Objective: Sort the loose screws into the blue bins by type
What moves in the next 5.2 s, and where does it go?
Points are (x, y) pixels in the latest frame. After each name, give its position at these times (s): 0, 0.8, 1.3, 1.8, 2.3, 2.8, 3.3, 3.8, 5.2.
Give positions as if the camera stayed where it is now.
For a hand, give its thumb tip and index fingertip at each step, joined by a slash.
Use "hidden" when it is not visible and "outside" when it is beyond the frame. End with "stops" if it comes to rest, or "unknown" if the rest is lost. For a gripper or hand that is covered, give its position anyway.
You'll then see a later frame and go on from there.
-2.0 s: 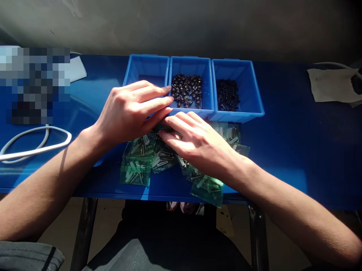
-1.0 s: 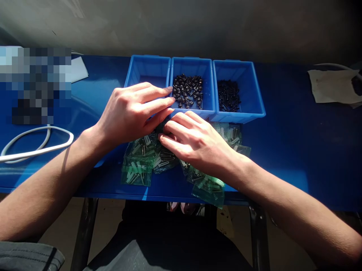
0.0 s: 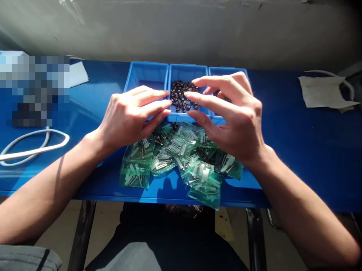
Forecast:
green bag of screws and wall plugs: (183, 142) (174, 140) (177, 116) (189, 114) (144, 71) (157, 95) stops
green bag of screws and wall plugs: hidden hidden hidden (189, 144) (189, 144) (189, 144) hidden hidden (187, 109)
left hand: (165, 115)/(174, 107) (166, 116)/(173, 104) (173, 120)/(188, 91) (165, 114)/(206, 92) (135, 67)/(137, 72) (145, 97)/(157, 86) (165, 119)/(165, 85) (167, 122)/(166, 76) (164, 117)/(189, 109)
right hand: (192, 114)/(184, 105) (185, 146)/(174, 144) (189, 136)/(179, 106) (203, 113)/(204, 96) (212, 106)/(201, 105) (191, 129)/(182, 126) (187, 138)/(178, 131) (188, 139)/(177, 136) (193, 117)/(193, 129)

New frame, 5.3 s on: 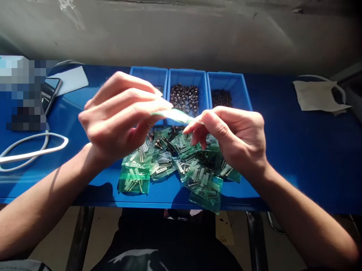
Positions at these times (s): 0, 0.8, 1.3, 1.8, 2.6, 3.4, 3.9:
green bag of screws and wall plugs: (177, 116) (154, 94) (154, 94) (154, 94) (154, 94) hidden hidden
green bag of screws and wall plugs: hidden hidden hidden (186, 111) (180, 111) (151, 92) (151, 92)
left hand: (158, 111)/(170, 108) (161, 106)/(159, 93) (165, 116)/(162, 86) (165, 116)/(176, 69) (155, 113)/(176, 99) (156, 108)/(159, 89) (169, 123)/(173, 110)
right hand: (195, 117)/(191, 133) (183, 150)/(177, 144) (185, 149)/(175, 149) (204, 125)/(194, 112) (202, 117)/(195, 116) (191, 145)/(184, 147) (202, 194)/(183, 175)

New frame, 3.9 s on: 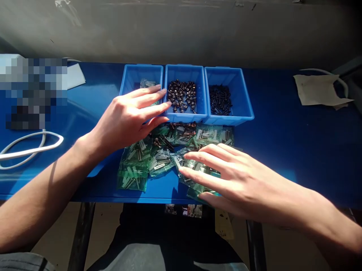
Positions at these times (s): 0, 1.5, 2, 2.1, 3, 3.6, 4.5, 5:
green bag of screws and wall plugs: (199, 178) (143, 78) (150, 95) (150, 95) (150, 95) (150, 95) (150, 95) hidden
green bag of screws and wall plugs: (198, 194) (198, 194) (198, 194) (198, 194) (191, 147) (183, 100) (187, 115) (145, 96)
left hand: (166, 119)/(171, 106) (143, 78)/(135, 57) (157, 96)/(155, 82) (157, 96)/(156, 80) (161, 110)/(160, 64) (151, 113)/(176, 86) (176, 138)/(179, 122) (138, 87)/(133, 69)
right hand: (201, 190)/(181, 172) (210, 106)/(204, 105) (189, 140)/(180, 141) (181, 164)/(177, 157) unknown

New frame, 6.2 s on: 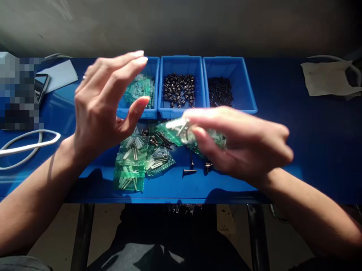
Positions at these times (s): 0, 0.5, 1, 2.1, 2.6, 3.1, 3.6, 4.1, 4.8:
green bag of screws and wall plugs: (179, 131) (172, 122) (161, 108) (141, 91) (141, 91) (141, 91) (138, 94) (139, 78) (139, 78)
left hand: (148, 104)/(152, 66) (152, 117)/(168, 103) (138, 145)/(147, 106) (134, 100)/(135, 95) (140, 98)/(137, 108) (144, 96)/(144, 89) (156, 89)/(149, 78) (147, 86)/(141, 87) (154, 96)/(143, 63)
right hand: (192, 136)/(178, 126) (181, 138)/(179, 125) (197, 119)/(186, 95) (200, 122)/(185, 129) (197, 125)/(184, 134) (193, 143)/(186, 141) (191, 133)/(188, 135) (196, 136)/(191, 137) (195, 145)/(185, 149)

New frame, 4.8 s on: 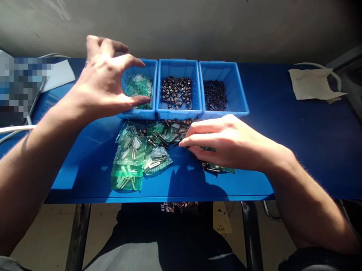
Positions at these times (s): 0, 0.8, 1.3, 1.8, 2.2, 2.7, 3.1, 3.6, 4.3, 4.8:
left hand: (152, 98)/(142, 65) (164, 107)/(166, 99) (161, 114)/(166, 107) (158, 114)/(167, 111) stops
right hand: (192, 144)/(182, 148) (212, 100)/(204, 97) (181, 140)/(179, 146) (217, 90)/(210, 83) (174, 143)/(172, 145) (181, 139)/(171, 139) (200, 103)/(197, 108) (176, 145)/(159, 144) (178, 141)/(171, 145) (188, 132)/(178, 135)

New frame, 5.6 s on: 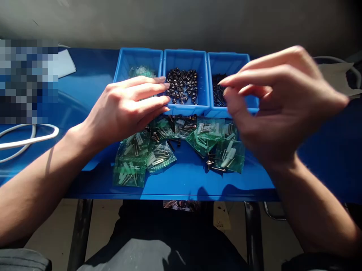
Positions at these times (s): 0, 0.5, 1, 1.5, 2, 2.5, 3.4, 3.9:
right hand: (224, 94)/(217, 86) (178, 145)/(176, 147) (220, 96)/(211, 103) (182, 146)/(177, 149) (181, 153)/(181, 158) (204, 119)/(200, 118) (192, 130)/(184, 136) (210, 106)/(196, 93)

